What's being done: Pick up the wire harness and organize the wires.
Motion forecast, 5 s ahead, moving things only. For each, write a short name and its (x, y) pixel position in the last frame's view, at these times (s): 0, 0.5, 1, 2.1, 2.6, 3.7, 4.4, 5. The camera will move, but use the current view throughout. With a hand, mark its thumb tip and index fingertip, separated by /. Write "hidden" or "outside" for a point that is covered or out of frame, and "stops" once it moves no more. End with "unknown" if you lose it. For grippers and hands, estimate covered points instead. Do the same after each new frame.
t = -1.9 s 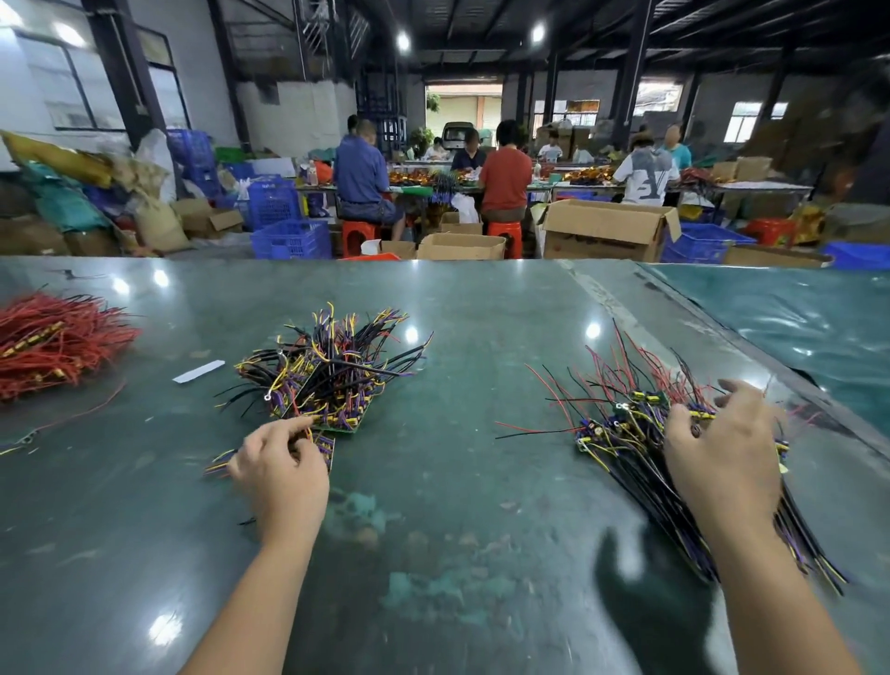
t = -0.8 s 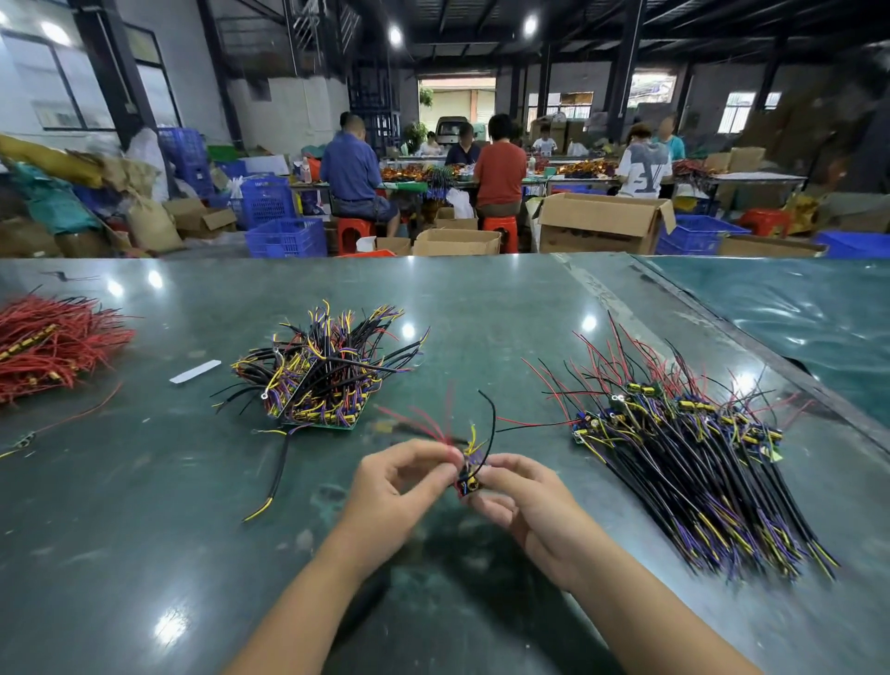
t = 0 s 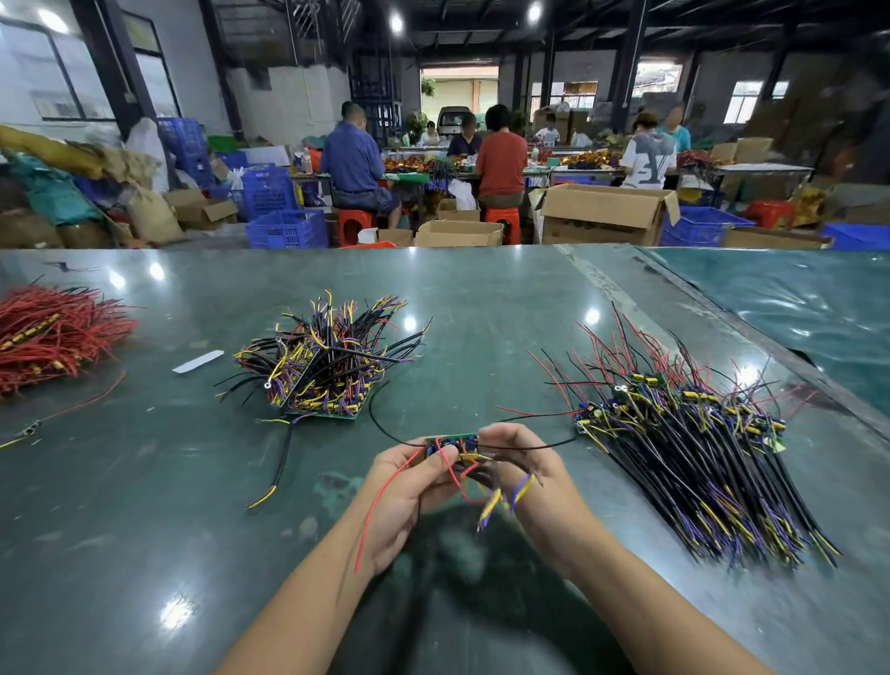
wire harness with small circuit board: (470, 448) (474, 466) (485, 471) (487, 463) (550, 421) (471, 492) (452, 477) (453, 465)
wire harness with small circuit board: (453, 447) (460, 465) (464, 465) (459, 458) (369, 432) (349, 422) stops
wire harness with small circuit board: (437, 447) (446, 463) (447, 462) (448, 457) (356, 430) (334, 418) stops
left hand: (456, 455)/(468, 448) (468, 475)/(458, 466) (470, 475)/(464, 466) (453, 460)/(455, 455) (361, 429)/(359, 426) (481, 483)/(487, 470) (444, 453)/(441, 470) (431, 434)/(427, 443)
right hand: (482, 468)/(477, 443) (471, 481)/(469, 468) (474, 472)/(468, 463) (479, 458)/(466, 466) (548, 417)/(544, 423) (456, 489)/(475, 481) (435, 505)/(464, 505) (461, 472)/(457, 465)

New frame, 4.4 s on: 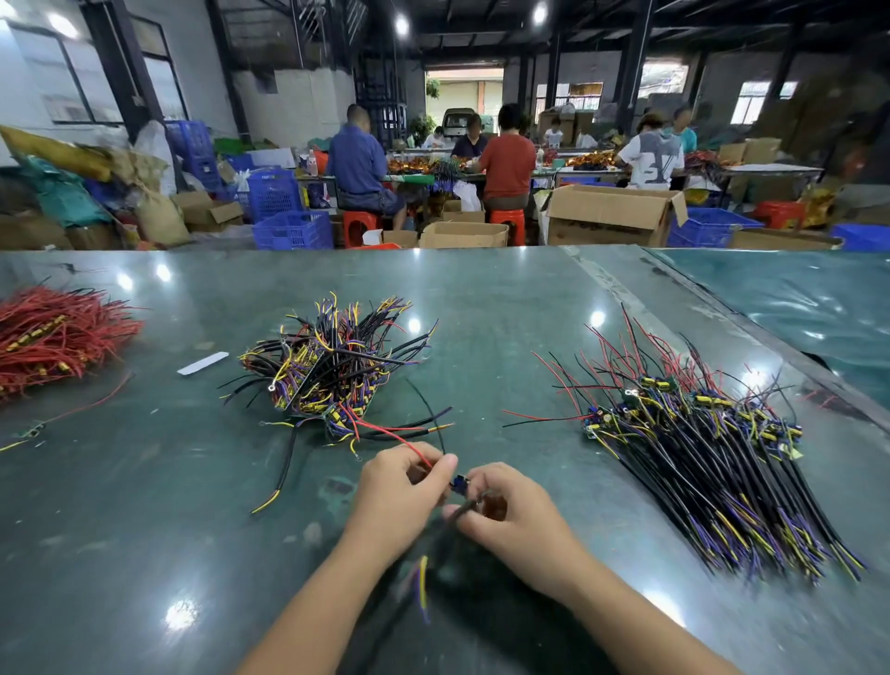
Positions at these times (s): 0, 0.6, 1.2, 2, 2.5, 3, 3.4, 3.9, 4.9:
wire harness with small circuit board: (460, 487) (468, 472) (484, 473) (485, 466) (481, 476) (484, 477) (471, 466) (466, 459) (451, 461)
left hand: (450, 458)/(448, 476) (438, 439)/(433, 448) (380, 411)/(393, 416) (472, 456)/(488, 454) (450, 447)/(473, 454) (437, 431)/(448, 429) (447, 446)/(455, 449) (455, 441)/(475, 450) (456, 474)/(456, 454)
right hand: (442, 512)/(471, 512) (468, 478)/(464, 470) (480, 481)/(475, 483) (484, 475)/(478, 474) (483, 484)/(479, 484) (482, 486)/(480, 483) (489, 469)/(494, 472) (495, 458)/(495, 453) (506, 457)/(491, 468)

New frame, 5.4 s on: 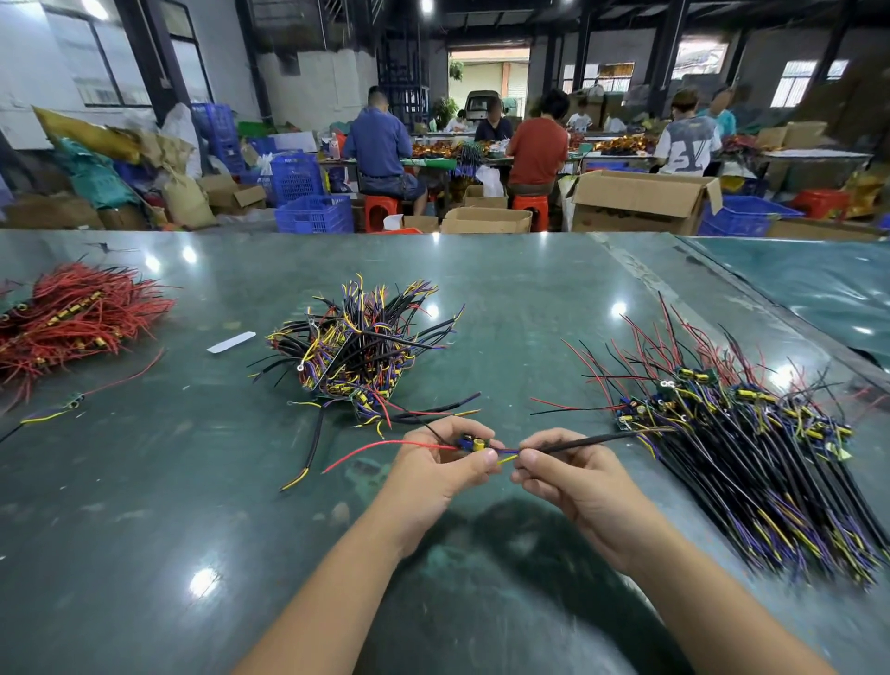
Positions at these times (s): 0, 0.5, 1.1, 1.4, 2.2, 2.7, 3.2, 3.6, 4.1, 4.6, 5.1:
wire harness with small circuit board: (484, 447) (498, 443) (493, 450) (493, 456) (489, 451) (475, 436) (451, 423) (481, 429) (470, 432) (465, 428) (524, 362)
left hand: (494, 458)/(493, 439) (505, 447)/(509, 440) (498, 449)/(505, 446) (498, 457)/(507, 454) (494, 450)/(493, 443) (475, 433)/(476, 426) (446, 418)/(446, 409) (478, 428)/(478, 420) (470, 428)/(468, 422) (472, 432)/(465, 415) (475, 431)/(478, 407)
right hand: (521, 458)/(524, 452) (530, 442)/(536, 438) (525, 459)/(538, 448) (519, 461)/(527, 456) (517, 457)/(527, 450) (611, 405)/(582, 406) (598, 406)/(572, 435) (624, 395)/(596, 428) (540, 426)/(545, 455) (523, 447)/(518, 441) (573, 412)/(572, 414)

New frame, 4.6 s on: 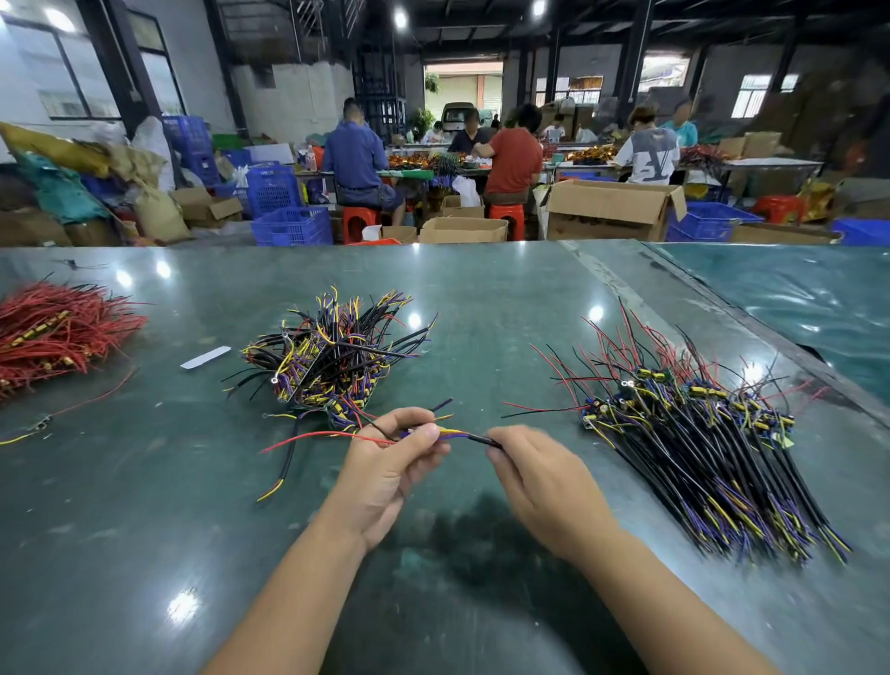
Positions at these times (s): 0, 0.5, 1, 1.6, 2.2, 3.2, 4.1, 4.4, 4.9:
wire harness with small circuit board: (434, 433) (489, 368) (667, 386) hidden hidden hidden hidden hidden hidden
wire harness with small circuit board: (353, 416) (353, 416) (353, 416) (345, 421) (386, 425) (476, 456) (482, 477) (488, 469) (490, 469)
wire harness with small circuit board: (339, 411) (339, 411) (339, 411) (331, 414) (369, 418) (462, 451) (461, 475) (423, 452) (316, 427)
left hand: (440, 436)/(434, 421) (440, 434)/(447, 412) (358, 403)/(360, 386) (340, 445)/(339, 419) (456, 469)/(483, 453) (467, 461)/(462, 443) (475, 475)/(474, 462) (436, 439)/(434, 429) (432, 427)/(446, 412)
right hand: (490, 449)/(485, 443) (535, 413)/(535, 415) (674, 405)/(680, 386) (506, 461)/(489, 462) (507, 464)/(488, 459) (482, 461)/(474, 459) (478, 473)/(466, 472) (479, 466)/(476, 465) (485, 457)/(479, 461)

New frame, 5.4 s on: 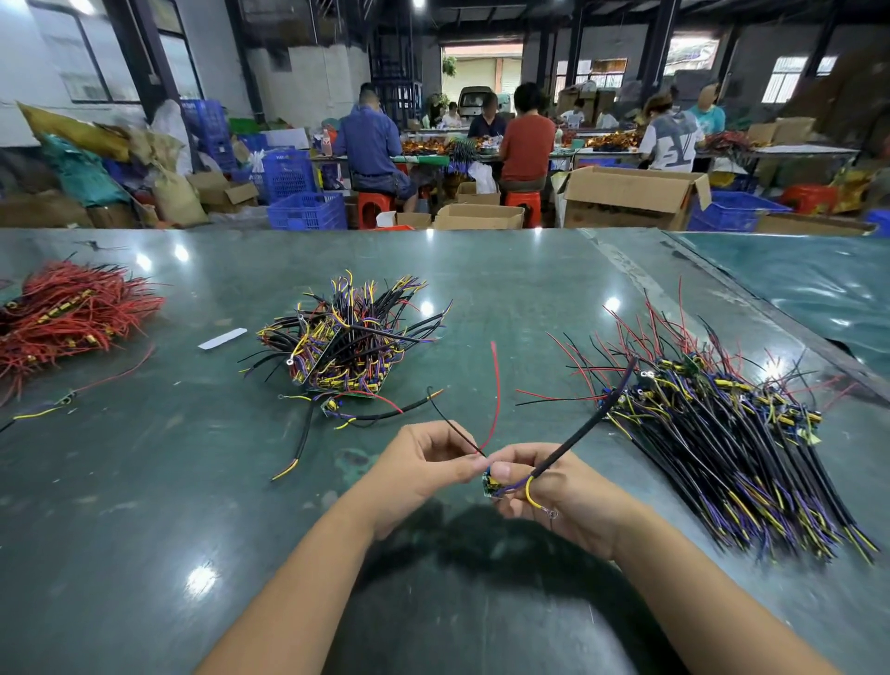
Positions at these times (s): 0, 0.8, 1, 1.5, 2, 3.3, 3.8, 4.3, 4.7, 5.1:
wire harness with small circuit board: (496, 483) (500, 479) (510, 483) (519, 466) (510, 485) (486, 488) (481, 505) (477, 525) (485, 538) (492, 486)
left hand: (487, 467)/(480, 461) (410, 390)/(417, 395) (403, 394)/(405, 402) (405, 395)/(416, 387) (427, 406)/(434, 423) (475, 451)/(482, 447) (402, 382)/(435, 438) (397, 387)/(433, 433) (398, 395)/(432, 442) (321, 367)/(419, 387)
right hand: (487, 477)/(479, 479) (494, 470)/(489, 473) (499, 479)/(498, 480) (513, 460)/(510, 461) (498, 477)/(500, 477) (481, 486)/(479, 484) (477, 504)/(475, 496) (476, 527)/(472, 515) (487, 545)/(480, 528) (487, 487)/(483, 482)

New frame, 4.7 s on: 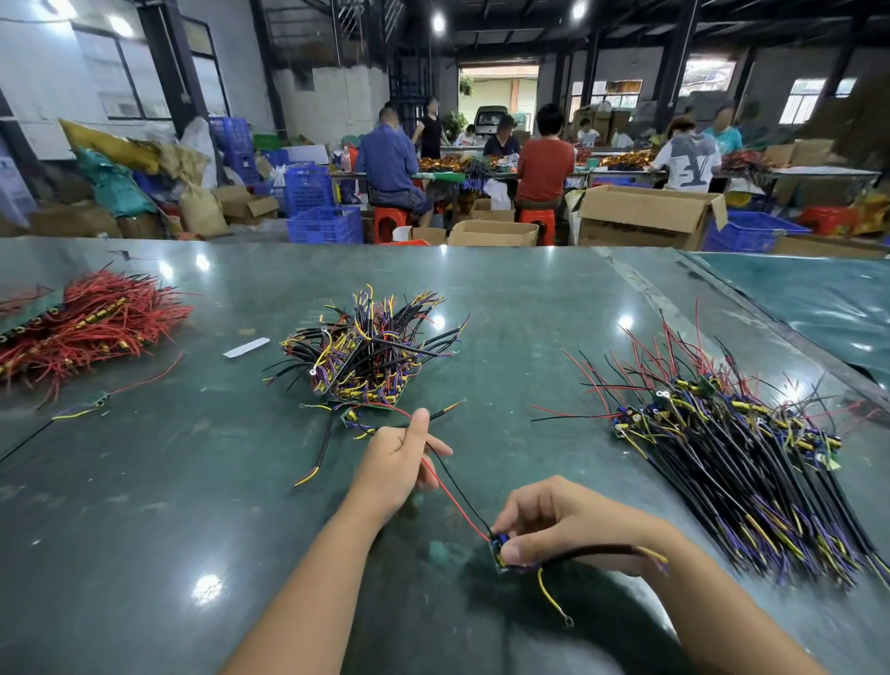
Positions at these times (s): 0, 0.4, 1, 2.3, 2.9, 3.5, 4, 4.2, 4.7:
wire harness with small circuit board: (501, 551) (509, 500) (498, 514) (511, 526) (514, 488) (490, 451) (489, 445) (491, 441) (496, 467)
left hand: (417, 408)/(449, 455) (346, 379)/(438, 401) (472, 434)/(497, 447) (426, 427)/(440, 444) (491, 437)/(492, 432) (477, 432)/(487, 409) (485, 440)/(490, 428) (484, 432)/(491, 424) (492, 449)/(495, 453)
right hand: (504, 558)/(497, 541) (504, 501)/(500, 495) (491, 511)/(492, 506) (505, 533)/(506, 526) (504, 494)/(508, 477) (507, 474)/(510, 497) (513, 464)/(509, 482) (510, 463)/(504, 481) (516, 485)/(519, 506)

